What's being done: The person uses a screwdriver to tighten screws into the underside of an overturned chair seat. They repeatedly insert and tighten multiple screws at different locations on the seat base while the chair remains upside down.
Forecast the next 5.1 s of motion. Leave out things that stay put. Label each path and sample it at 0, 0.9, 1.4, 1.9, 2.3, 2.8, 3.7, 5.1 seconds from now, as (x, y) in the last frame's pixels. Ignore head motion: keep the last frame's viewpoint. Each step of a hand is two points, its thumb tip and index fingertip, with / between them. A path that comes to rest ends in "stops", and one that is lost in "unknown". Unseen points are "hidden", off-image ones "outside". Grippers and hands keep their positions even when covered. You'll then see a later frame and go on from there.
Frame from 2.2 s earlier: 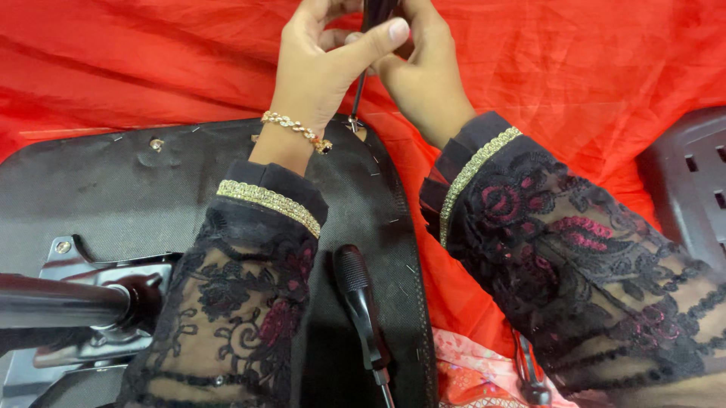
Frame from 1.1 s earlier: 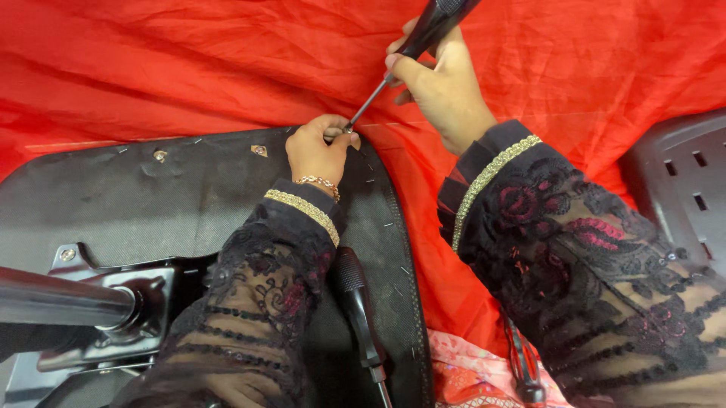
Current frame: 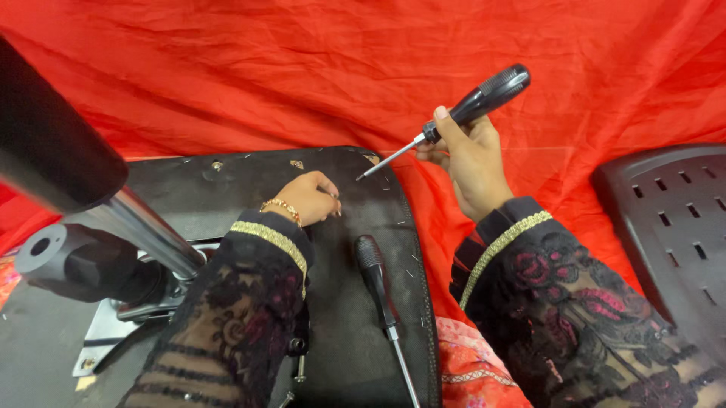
black-handled Phillips screwdriver: (442, 127) (433, 170) (403, 165) (371, 115) (355, 110) (351, 108) (340, 105) (337, 95)
silver screw: (338, 209) (329, 327) (352, 335) stops
silver screw: (297, 164) (297, 164) (297, 164) (297, 164) (297, 164) (297, 164) (299, 150) (298, 148)
left hand: (339, 203)/(335, 194) (337, 329)/(346, 322) (332, 250)/(322, 231) (313, 177)/(305, 155) (321, 176)/(307, 148) (312, 170)/(307, 149) stops
right hand: (442, 109)/(444, 118) (430, 149)/(432, 162) (398, 165)/(404, 152) (362, 114)/(372, 105) (345, 114)/(355, 107) (342, 110)/(350, 101) (324, 102)/(335, 102) (321, 99)/(331, 91)

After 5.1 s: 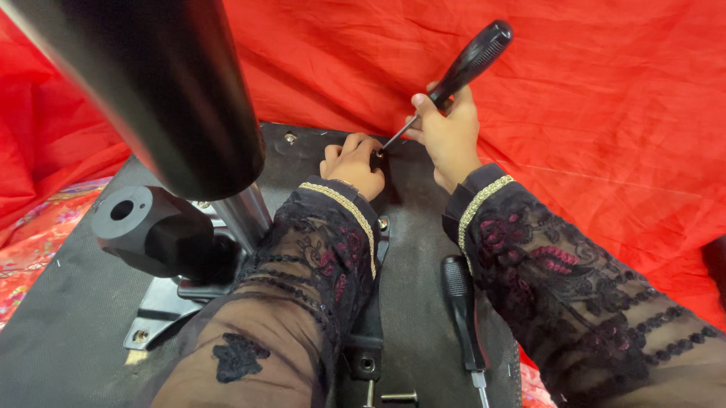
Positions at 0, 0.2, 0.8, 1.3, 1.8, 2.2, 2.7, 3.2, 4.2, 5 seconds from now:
black-handled Phillips screwdriver: (438, 94) (441, 97) (439, 93) (442, 93) (436, 90) (437, 87) (442, 91) (443, 91) (418, 86) (414, 93)
left hand: (376, 176)/(380, 150) (376, 174)/(378, 149) (378, 173)/(376, 147) (379, 169)/(380, 148) (379, 161)/(382, 142) (377, 161)/(376, 145) (376, 160)/(377, 144) (378, 162)/(374, 146) (380, 160)/(378, 150) (372, 161)/(374, 148)
right hand: (418, 95)/(431, 87) (417, 92)/(429, 95) (416, 90)/(426, 88) (422, 91)/(431, 87) (417, 88)/(425, 85) (417, 97)/(430, 80) (424, 88)/(438, 79) (425, 95)/(438, 80) (393, 91)/(403, 84) (397, 106)/(410, 87)

